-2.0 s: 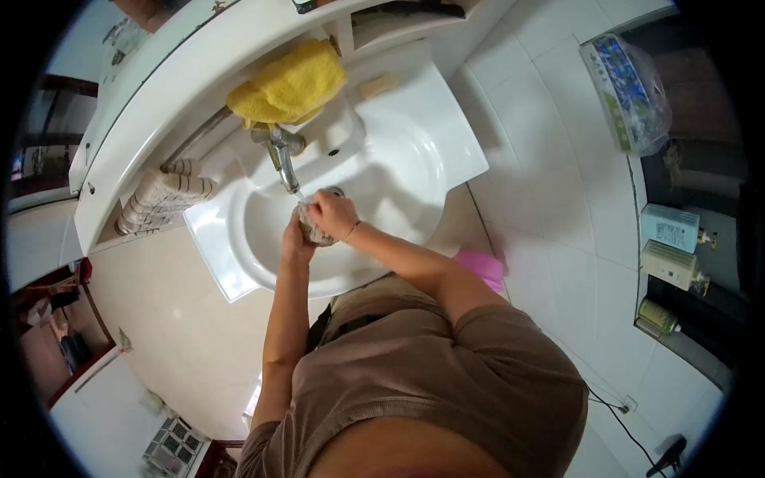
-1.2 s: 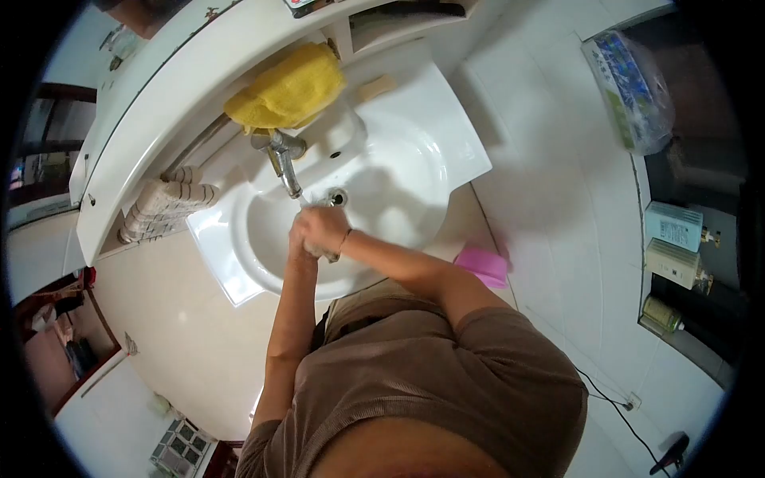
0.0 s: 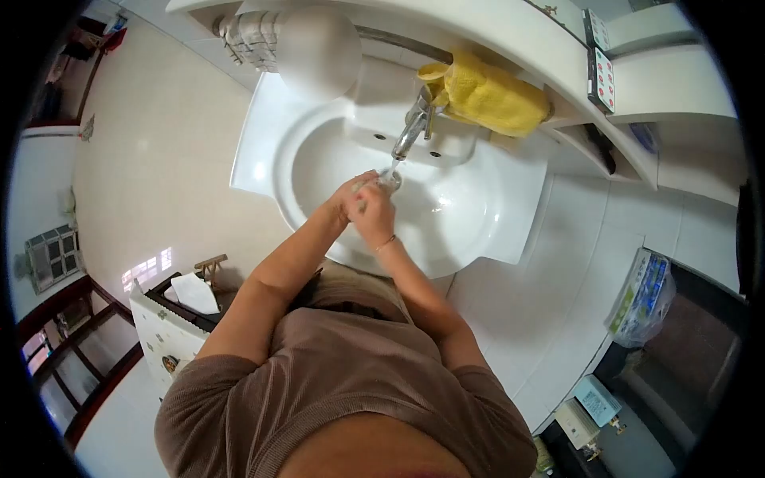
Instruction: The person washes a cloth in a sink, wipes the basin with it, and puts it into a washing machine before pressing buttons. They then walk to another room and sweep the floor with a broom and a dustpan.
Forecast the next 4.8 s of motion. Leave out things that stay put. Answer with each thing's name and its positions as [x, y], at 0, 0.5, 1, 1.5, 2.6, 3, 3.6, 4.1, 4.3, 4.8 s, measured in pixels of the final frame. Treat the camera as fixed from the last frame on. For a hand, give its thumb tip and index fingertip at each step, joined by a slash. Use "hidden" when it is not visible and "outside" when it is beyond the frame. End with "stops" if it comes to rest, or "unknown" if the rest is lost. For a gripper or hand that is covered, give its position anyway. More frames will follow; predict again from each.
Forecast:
beige cloth: [368, 191] [366, 201] [379, 186] [362, 189] [376, 194] [378, 175] [365, 180] [374, 202] [377, 200] [392, 207]
left hand: [373, 172]/[385, 176] [372, 168]/[377, 173] [377, 163]/[382, 163] [353, 162]/[374, 176] [367, 156]/[380, 166] [358, 146]/[379, 150] [345, 149]/[364, 151] [348, 162]/[355, 163] [347, 175]/[350, 177] [374, 186]/[384, 187]
right hand: [353, 198]/[359, 192] [382, 171]/[383, 178] [407, 167]/[404, 167] [348, 191]/[353, 188] [392, 176]/[389, 181] [427, 164]/[432, 150] [413, 161]/[420, 136] [395, 203]/[397, 184] [392, 208]/[395, 189] [396, 227]/[399, 204]

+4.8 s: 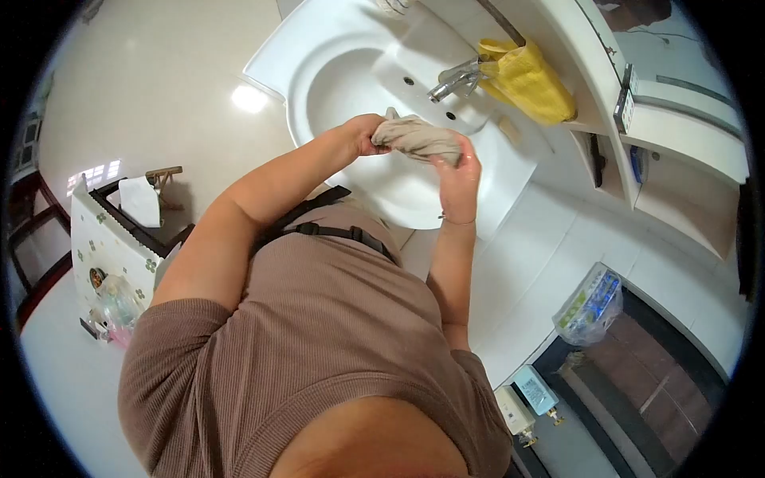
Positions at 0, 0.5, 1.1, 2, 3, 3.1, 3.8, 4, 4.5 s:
beige cloth: [416, 139] [416, 155] [406, 129] [412, 118] [377, 102] [379, 112] [410, 107] [411, 110] [396, 107]
left hand: [396, 118]/[403, 124] [410, 142]/[422, 145] [419, 150]/[421, 146] [423, 102]/[436, 126] [400, 122]/[381, 117] [395, 117]/[383, 121] [409, 62]/[444, 81] [410, 70]/[441, 96] [414, 117]/[410, 119]
right hand: [431, 150]/[441, 132] [432, 134]/[416, 119] [412, 88]/[413, 90] [457, 99]/[427, 72] [371, 84]/[382, 78] [372, 82]/[382, 80] [469, 89]/[450, 82] [465, 74]/[450, 87] [404, 65]/[404, 75]

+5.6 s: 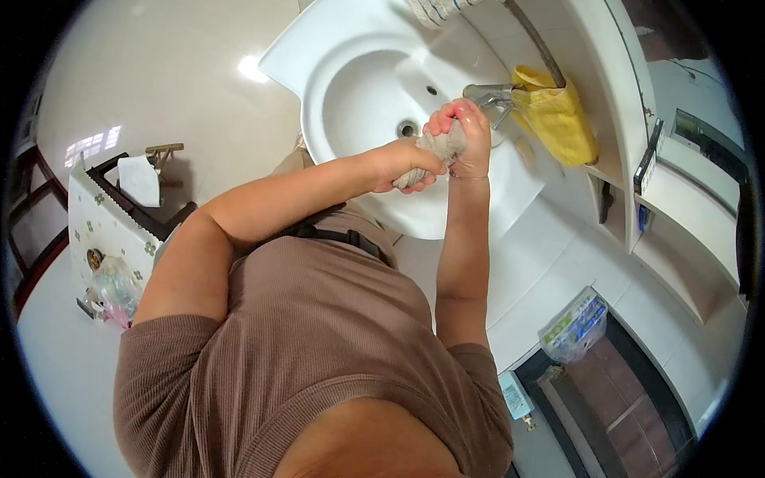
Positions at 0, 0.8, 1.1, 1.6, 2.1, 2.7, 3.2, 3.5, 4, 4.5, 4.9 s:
beige cloth: [438, 147] [391, 125] [385, 125] hidden hidden hidden hidden [382, 121] [402, 102] [424, 74] [375, 54]
left hand: [444, 167]/[440, 164] [404, 137]/[381, 116] [396, 131]/[376, 120] [392, 130]/[372, 122] [388, 132]/[370, 121] [391, 136]/[368, 120] [391, 141]/[373, 124] [380, 124]/[373, 118] [409, 86]/[411, 103] [436, 78]/[439, 65] [365, 58]/[379, 52]
right hand: [465, 102]/[454, 111] [397, 88]/[396, 90] [394, 89]/[393, 91] [392, 93]/[388, 95] [390, 97]/[388, 98] [388, 103]/[388, 103] [389, 104]/[389, 104] [395, 122]/[399, 114] [378, 109]/[379, 109] [425, 133]/[417, 128] [412, 182]/[406, 177]

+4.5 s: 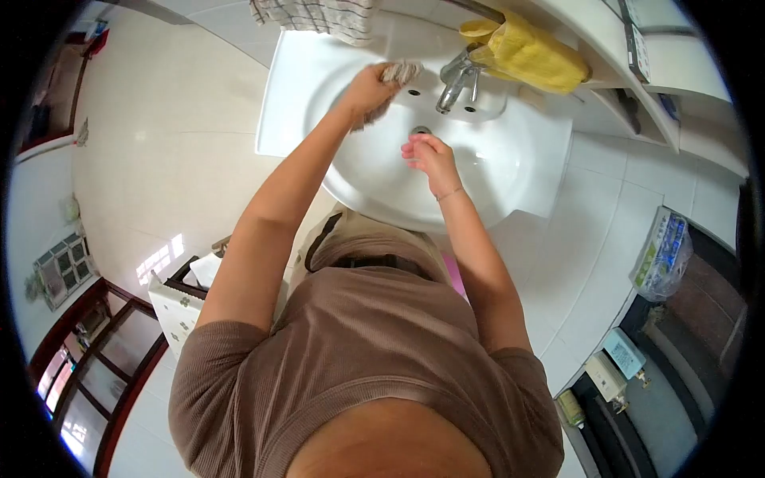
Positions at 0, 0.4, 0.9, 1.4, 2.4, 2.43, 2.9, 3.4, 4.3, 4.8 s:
beige cloth: [390, 86] [342, 92] [385, 183] [484, 168] [468, 150] [459, 155] [367, 100] [400, 47] [323, 71] [330, 161]
left hand: [400, 84]/[398, 69] [336, 101]/[344, 89] [383, 194]/[381, 181] [452, 160]/[452, 160] [326, 175]/[335, 173] [323, 177]/[332, 175] [299, 164]/[310, 162] [272, 158]/[284, 156] [260, 149]/[276, 147] [280, 157]/[295, 155]
right hand: [419, 138]/[411, 137] [437, 185]/[431, 182] [434, 202]/[430, 198] [491, 165]/[488, 155] [472, 155]/[473, 142] [461, 159]/[462, 145] [376, 98]/[385, 83] [365, 19]/[379, 12] [361, 61]/[356, 46] [319, 171]/[308, 170]

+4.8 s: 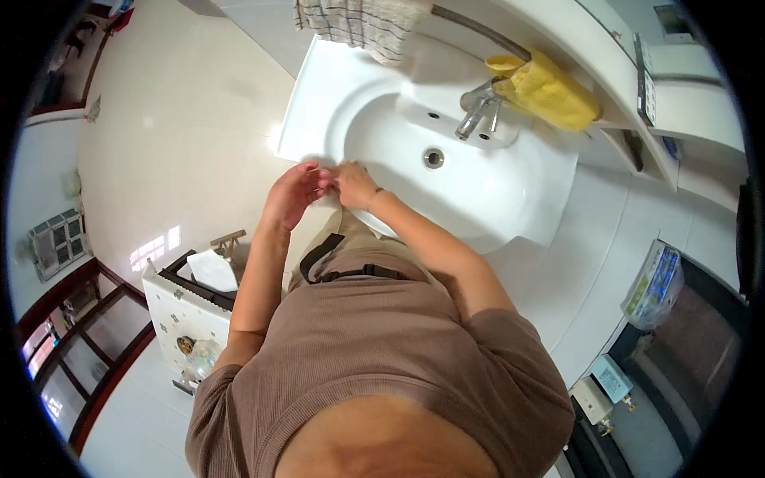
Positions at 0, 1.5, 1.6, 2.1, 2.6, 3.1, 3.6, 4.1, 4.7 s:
beige cloth: [347, 173] [478, 212] [482, 203] [471, 208] [494, 225] [465, 187] [457, 186] [453, 188] [482, 199]
left hand: [302, 163]/[317, 163] [485, 202]/[495, 195] [479, 199]/[491, 198] [496, 222]/[493, 206] [494, 236]/[493, 230] [461, 207]/[451, 197] [445, 198]/[442, 186] [444, 181]/[439, 178] [443, 168]/[425, 164]
right hand: [335, 182]/[325, 179] [492, 192]/[472, 168] [506, 186]/[484, 168] [472, 174]/[482, 162] [534, 202]/[517, 187] [474, 152]/[473, 160] [458, 157]/[456, 157] [476, 194]/[479, 172] [497, 196]/[488, 172]

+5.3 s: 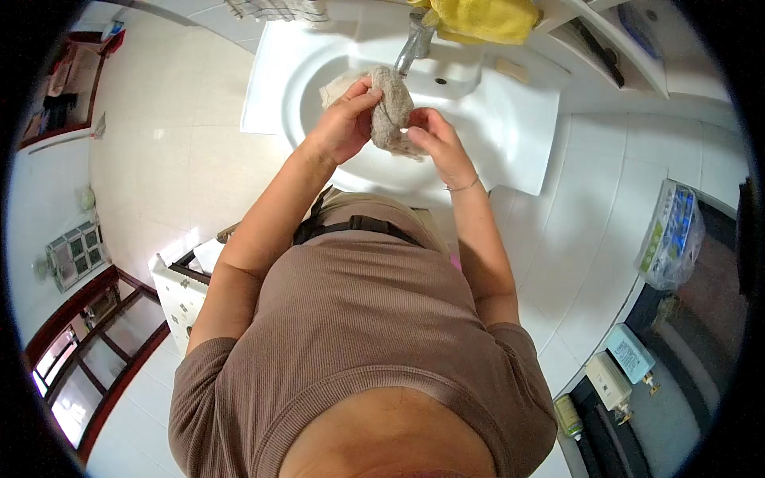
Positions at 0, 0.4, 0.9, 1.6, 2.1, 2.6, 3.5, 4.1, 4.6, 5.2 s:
beige cloth: [385, 111] [391, 108] [409, 114] [404, 128] [408, 109] [406, 111] [412, 110] [441, 116] [440, 144] [434, 155]
left hand: [379, 88]/[389, 78] [356, 111]/[362, 70] [344, 103]/[351, 55] [337, 73]/[350, 63] [331, 102]/[334, 96] [317, 94]/[314, 90] [419, 109]/[426, 115] [457, 108]/[461, 111] [422, 114]/[430, 115] [440, 111]/[454, 124]
right hand: [408, 129]/[404, 117] [448, 107]/[440, 94] [477, 105]/[486, 85] [474, 124]/[476, 108] [493, 123]/[488, 107] [490, 122]/[489, 118] [400, 151]/[409, 130] [447, 129]/[432, 124] [478, 133]/[456, 119] [457, 130]/[439, 120]

